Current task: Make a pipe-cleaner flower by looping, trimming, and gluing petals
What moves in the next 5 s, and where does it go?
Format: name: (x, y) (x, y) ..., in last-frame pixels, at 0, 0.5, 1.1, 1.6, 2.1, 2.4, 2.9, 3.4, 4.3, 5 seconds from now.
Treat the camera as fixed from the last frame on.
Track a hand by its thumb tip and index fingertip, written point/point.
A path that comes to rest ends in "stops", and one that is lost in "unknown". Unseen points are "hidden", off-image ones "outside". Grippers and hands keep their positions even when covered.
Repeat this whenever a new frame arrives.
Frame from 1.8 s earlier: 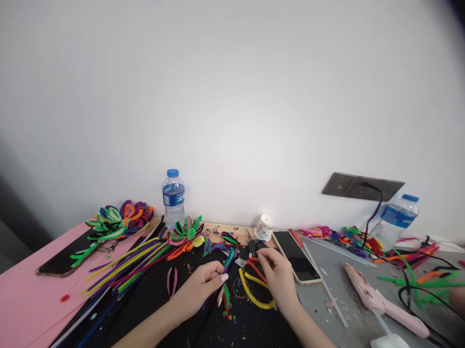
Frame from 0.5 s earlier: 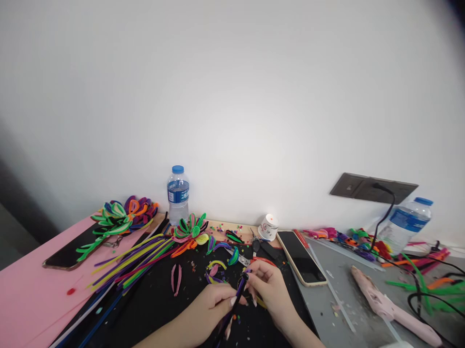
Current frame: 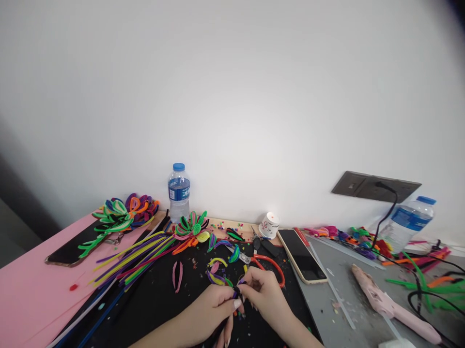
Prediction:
scissors with red and yellow handles: (252, 263) (252, 263) (252, 263) (252, 263) (252, 263) (251, 264) (255, 257) (269, 244) (250, 270) (251, 268)
purple pipe cleaner: (234, 299) (233, 298) (233, 306) (232, 305) (235, 299) (232, 286) (227, 273) (226, 273) (200, 312) (198, 312)
black pipe cleaner: (237, 295) (238, 292) (235, 303) (232, 299) (237, 294) (213, 322) (211, 309) (209, 311) hidden hidden
left hand: (243, 299)/(242, 314) (240, 296)/(242, 314) (243, 313)/(239, 336) (242, 309)/(241, 321) (240, 301)/(239, 320) (237, 287)/(236, 307) (231, 275)/(233, 293) (231, 274)/(235, 292) (223, 263)/(226, 273) (221, 260)/(218, 280)
right hand: (239, 286)/(245, 291) (241, 291)/(250, 298) (237, 296)/(248, 303) (238, 295)/(242, 312) (239, 289)/(247, 309) (259, 271)/(257, 265) (279, 272)/(265, 256) (286, 258)/(275, 239) (257, 279)/(257, 272) (256, 277)/(256, 264)

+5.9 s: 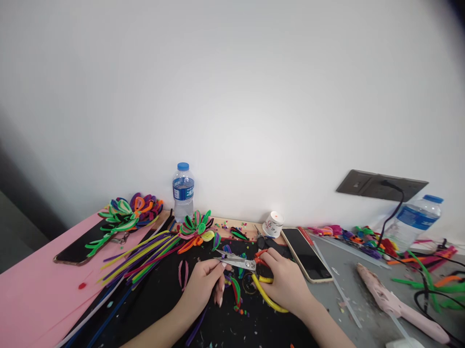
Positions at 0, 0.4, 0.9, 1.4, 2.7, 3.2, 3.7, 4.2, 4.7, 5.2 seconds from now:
purple pipe cleaner: (203, 313) (203, 314) (203, 314) (210, 329) (244, 299) (244, 298) (244, 297) (228, 304) (233, 285) (236, 301)
black pipe cleaner: hidden hidden hidden hidden (243, 290) (245, 286) (247, 282) (281, 266) (260, 268) (248, 286)
left hand: (228, 263)/(230, 273) (229, 262)/(231, 271) (228, 261)/(231, 271) (242, 289)/(244, 307) (250, 298)/(248, 328) unknown
right hand: (261, 275)/(261, 264) (262, 277)/(261, 265) (264, 271)/(264, 261) (268, 265)/(268, 260) (241, 285)/(251, 308) unknown

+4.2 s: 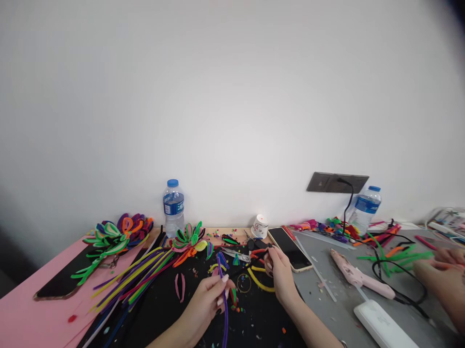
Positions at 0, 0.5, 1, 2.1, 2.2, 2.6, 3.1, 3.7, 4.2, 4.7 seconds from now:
purple pipe cleaner: (225, 300) (228, 283) (232, 297) (230, 284) (230, 283) (229, 281) (215, 275) (211, 269) stops
black pipe cleaner: (267, 259) (251, 264) (241, 281) (240, 278) (240, 278) (240, 280) (238, 269) (237, 263) (229, 271) (230, 280)
left hand: (230, 275)/(234, 288) (226, 273)/(227, 277) (232, 284)/(228, 307) (235, 291)/(236, 276) (232, 289)/(235, 279) (226, 278)/(230, 276) (220, 269)/(225, 278) (218, 267)/(221, 261) (215, 267)/(216, 255) (218, 269)/(223, 258)
right hand: (269, 246)/(268, 259) (251, 275)/(245, 259) (239, 280)/(243, 283) (241, 275)/(247, 279) (241, 275)/(246, 280) (237, 280)/(242, 291) (249, 272)/(247, 277) (251, 268)/(243, 266) (245, 277)/(236, 277) (241, 283)/(232, 283)

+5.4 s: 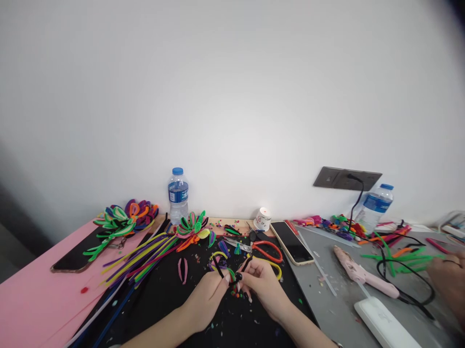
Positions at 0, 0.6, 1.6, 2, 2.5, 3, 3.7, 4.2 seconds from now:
black pipe cleaner: (234, 277) (234, 280) (239, 266) (239, 266) (240, 264) stops
left hand: (230, 274)/(236, 292) (235, 279)/(244, 303) (232, 277)/(237, 278) (228, 271)/(234, 277) (227, 269)/(232, 278) (226, 265)/(224, 279) (228, 265)/(229, 283) (229, 265)/(231, 284)
right hand: (237, 274)/(241, 278) (238, 274)/(240, 279) (249, 257)/(251, 265) (249, 257)/(253, 265) (253, 251)/(247, 260) (251, 262)/(250, 262) (251, 259)/(251, 264) (251, 253)/(256, 265)

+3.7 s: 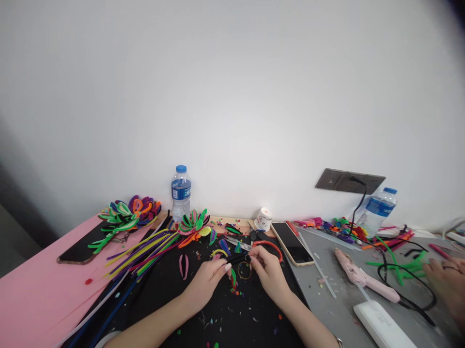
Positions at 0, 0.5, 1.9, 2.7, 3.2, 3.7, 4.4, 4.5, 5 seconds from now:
black pipe cleaner: (238, 258) (239, 259) (238, 257) (238, 259) (235, 262) (236, 254) (239, 264) (238, 264) (235, 267)
left hand: (229, 263)/(229, 280) (230, 262)/(231, 281) (229, 260)/(226, 276) (229, 261)/(224, 276) (232, 268)/(225, 286) (227, 256)/(222, 272) (233, 266)/(232, 283) (233, 267)/(233, 283) (233, 266)/(227, 280)
right hand: (251, 257)/(251, 262) (252, 252)/(257, 264) (247, 258)/(249, 260) (248, 264)/(246, 257) (246, 267)/(240, 268) (256, 255)/(249, 252) (243, 262)/(245, 268) (244, 261)/(247, 268) (245, 271)/(240, 269)

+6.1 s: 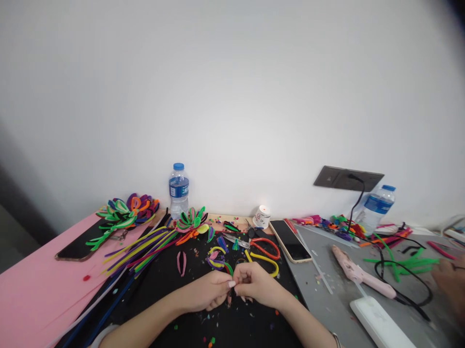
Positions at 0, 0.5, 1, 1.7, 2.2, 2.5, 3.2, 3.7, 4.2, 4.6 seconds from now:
black pipe cleaner: (234, 279) (236, 266) (237, 270) (230, 269) (235, 264) (245, 280) (243, 278) (243, 267) (243, 262) (242, 262)
left hand: (236, 280)/(230, 297) (233, 273)/(227, 283) (233, 280)/(227, 292) (235, 283)/(228, 298) (234, 272)/(231, 288) (232, 269)/(228, 284) (234, 274)/(229, 289) (233, 272)/(230, 290) (233, 270)/(231, 286) (234, 274)/(231, 288)
right hand: (235, 291)/(237, 288) (234, 274)/(239, 283) (234, 281)/(238, 287) (232, 283)/(241, 289) (234, 268)/(240, 281) (240, 259)/(240, 272) (234, 279)/(239, 280) (233, 274)/(237, 277) (232, 270)/(237, 273) (233, 269)/(238, 274)

